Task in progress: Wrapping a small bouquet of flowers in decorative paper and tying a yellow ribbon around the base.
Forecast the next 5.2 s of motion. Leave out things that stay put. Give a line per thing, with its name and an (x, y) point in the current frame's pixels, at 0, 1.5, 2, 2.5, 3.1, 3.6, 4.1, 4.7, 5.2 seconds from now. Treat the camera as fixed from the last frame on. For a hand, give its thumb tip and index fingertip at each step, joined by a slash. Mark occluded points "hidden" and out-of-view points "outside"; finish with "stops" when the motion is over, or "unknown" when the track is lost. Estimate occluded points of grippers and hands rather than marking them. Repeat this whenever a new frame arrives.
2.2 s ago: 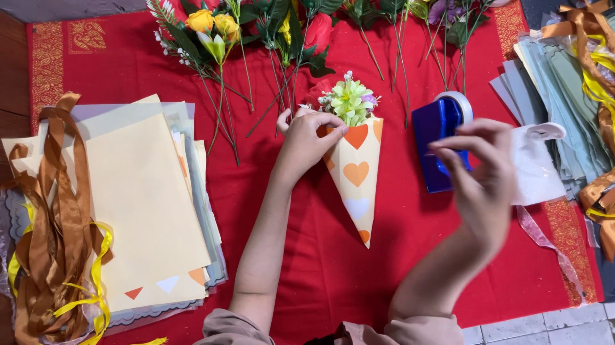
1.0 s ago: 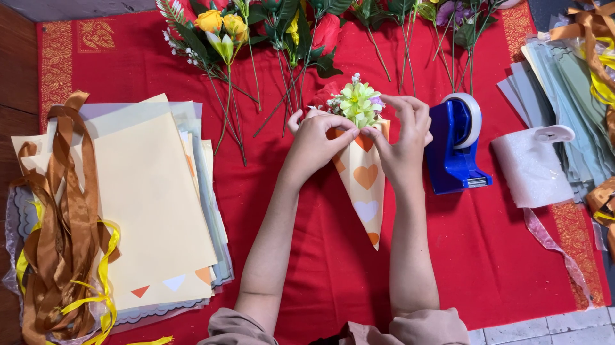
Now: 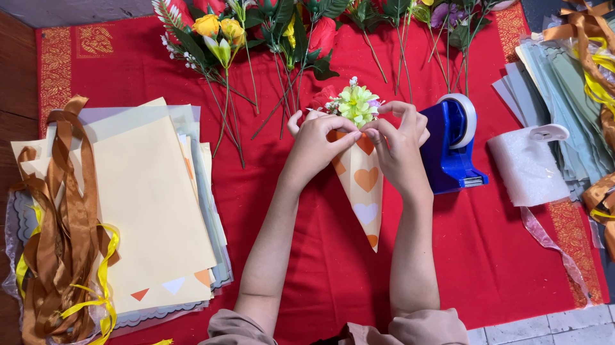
flower bouquet in heart-patterned paper cone: (362, 168) (358, 168) (355, 172) (355, 172) (355, 172) (329, 159) (329, 151) stops
left hand: (357, 134)/(357, 132) (347, 121)/(346, 122) (313, 102)/(321, 105) (297, 161)/(300, 167) (296, 173)/(302, 178) (295, 171)/(301, 175) (279, 162)/(288, 163) stops
right hand: (363, 126)/(365, 132) (376, 119)/(373, 115) (415, 108)/(404, 104) (407, 118)/(402, 108) (382, 171)/(386, 161) (330, 212)/(372, 159) (354, 177)/(370, 156) (361, 120)/(354, 114) (356, 124)/(355, 120)

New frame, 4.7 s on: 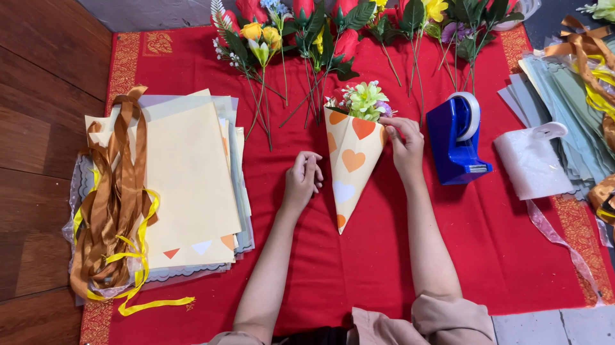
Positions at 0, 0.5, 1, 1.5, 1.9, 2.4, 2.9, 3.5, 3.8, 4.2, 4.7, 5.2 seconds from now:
flower bouquet in heart-patterned paper cone: (355, 151) (354, 154) (353, 157) (358, 159) (355, 161) (356, 160) (355, 160) (356, 161) (355, 163) (353, 166) (355, 169) (361, 170)
left hand: (312, 157)/(319, 160) (313, 157)/(321, 160) (314, 156)/(322, 160) (373, 128)/(376, 122) (382, 131)/(373, 130) (384, 133)/(374, 134) (383, 137)/(377, 135) (382, 133)/(378, 137) (382, 135)/(379, 138) (382, 140)/(379, 143) (381, 142)/(377, 144) (368, 143)/(365, 139)
right hand: (386, 126)/(380, 120) (382, 130)/(380, 127) (383, 130)/(382, 135) (384, 133)/(383, 139) (384, 133)/(383, 139) (384, 137)/(383, 135) (387, 134)/(382, 131) (384, 136)/(381, 131) (383, 137)/(381, 135) (383, 142)/(382, 139) stops

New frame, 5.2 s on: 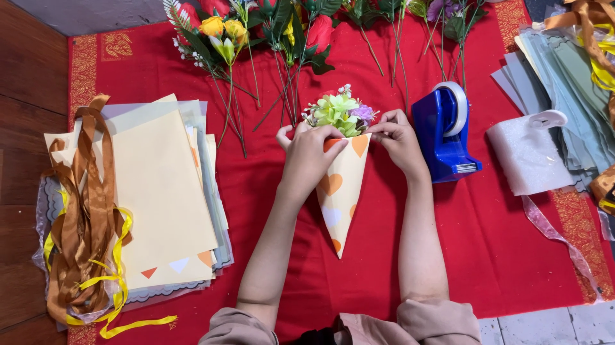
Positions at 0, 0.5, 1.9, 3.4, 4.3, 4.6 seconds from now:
left hand: (344, 143)/(342, 138) (349, 145)/(348, 142) (350, 145)/(346, 144) (341, 135)/(336, 129) (276, 147)/(285, 144) (288, 149)/(294, 147)
right hand: (368, 137)/(367, 132) (355, 136)/(351, 131) (370, 127)/(364, 126) (375, 126)/(371, 120) (369, 134)/(370, 126) (383, 123)/(377, 118)

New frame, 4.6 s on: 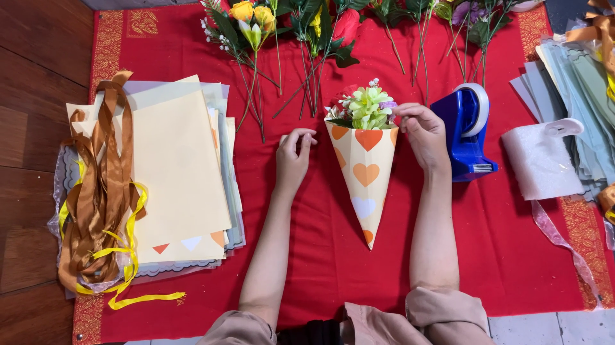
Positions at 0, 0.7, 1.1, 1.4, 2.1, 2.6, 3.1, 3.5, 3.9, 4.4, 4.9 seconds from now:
flower bouquet in heart-patterned paper cone: (363, 161) (350, 145) (353, 131) stops
yellow satin ribbon: (130, 243) (130, 243) (130, 243) (130, 243) (130, 243) (121, 242) (246, 214) (304, 213) (367, 212) (375, 215) (364, 228)
left hand: (309, 135)/(315, 134) (309, 120)/(308, 106) (292, 119)/(297, 109) (297, 119)/(308, 120) (151, 184)/(154, 177) (147, 197)/(141, 195) (249, 214)/(249, 207) (290, 216)/(290, 214) (318, 219)/(315, 204) (326, 219)/(326, 213) (331, 220)/(333, 218)
right hand: (406, 117)/(400, 112) (398, 112)/(385, 108) (403, 107)/(407, 90) (405, 112)/(409, 85) (271, 208)/(263, 189) (268, 202)/(258, 188) (263, 223)/(256, 180) (353, 197)/(351, 200) (427, 209)/(430, 203) (432, 215)/(436, 209) (359, 216)/(353, 210)

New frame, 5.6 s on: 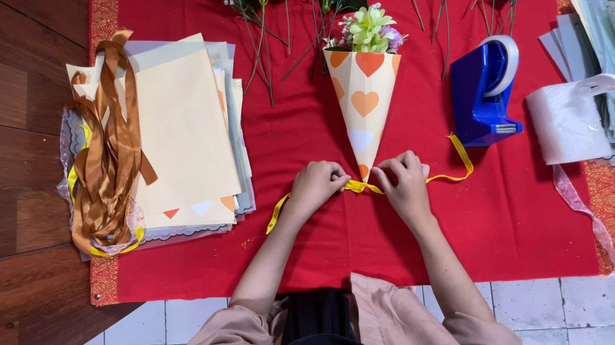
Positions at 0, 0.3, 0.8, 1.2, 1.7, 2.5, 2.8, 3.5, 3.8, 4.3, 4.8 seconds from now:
yellow satin ribbon: (367, 187) (358, 189) (374, 169) (374, 165) (375, 164) (371, 164) (369, 165) (362, 157) (356, 165) (374, 128) (376, 136)
left hand: (342, 180)/(343, 182) (342, 180)/(343, 183) (350, 160)/(351, 165) (339, 155)/(331, 143) (323, 154)/(340, 152) (340, 215)/(334, 189) (322, 206)/(321, 194) (335, 161)/(335, 167) (351, 130)/(360, 130) (371, 138)/(378, 138) (373, 138)/(381, 144)
right hand: (374, 170)/(380, 168) (364, 180)/(378, 172) (364, 177)/(375, 168) (380, 171)/(385, 162) (394, 163)/(404, 144) (390, 165)/(382, 151) (382, 174)/(382, 161) (386, 160)/(383, 155) (389, 161)/(387, 157) (370, 135)/(381, 133) (385, 127)/(382, 128)

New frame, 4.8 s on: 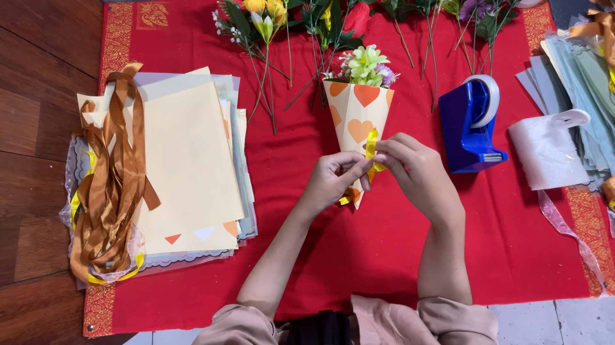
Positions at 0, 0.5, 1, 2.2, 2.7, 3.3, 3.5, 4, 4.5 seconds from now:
yellow satin ribbon: (370, 161) (361, 164) (363, 160) (371, 153) (371, 153) (351, 150) (349, 160) (361, 188) (361, 190)
left hand: (367, 163)/(374, 168) (357, 148)/(366, 148) (358, 151)/(364, 152) (369, 161)/(371, 156) (371, 164)/(370, 161) (341, 155)/(345, 155) (323, 157)/(330, 166) (293, 170)/(291, 181) (294, 169)/(297, 180)
right hand: (378, 154)/(375, 154) (369, 183)/(366, 180) (377, 164)/(382, 159) (375, 166)/(372, 154) (375, 165)/(367, 139) (359, 160)/(352, 138) (386, 141)/(379, 132) (418, 153)/(417, 137) (417, 156)/(417, 137)

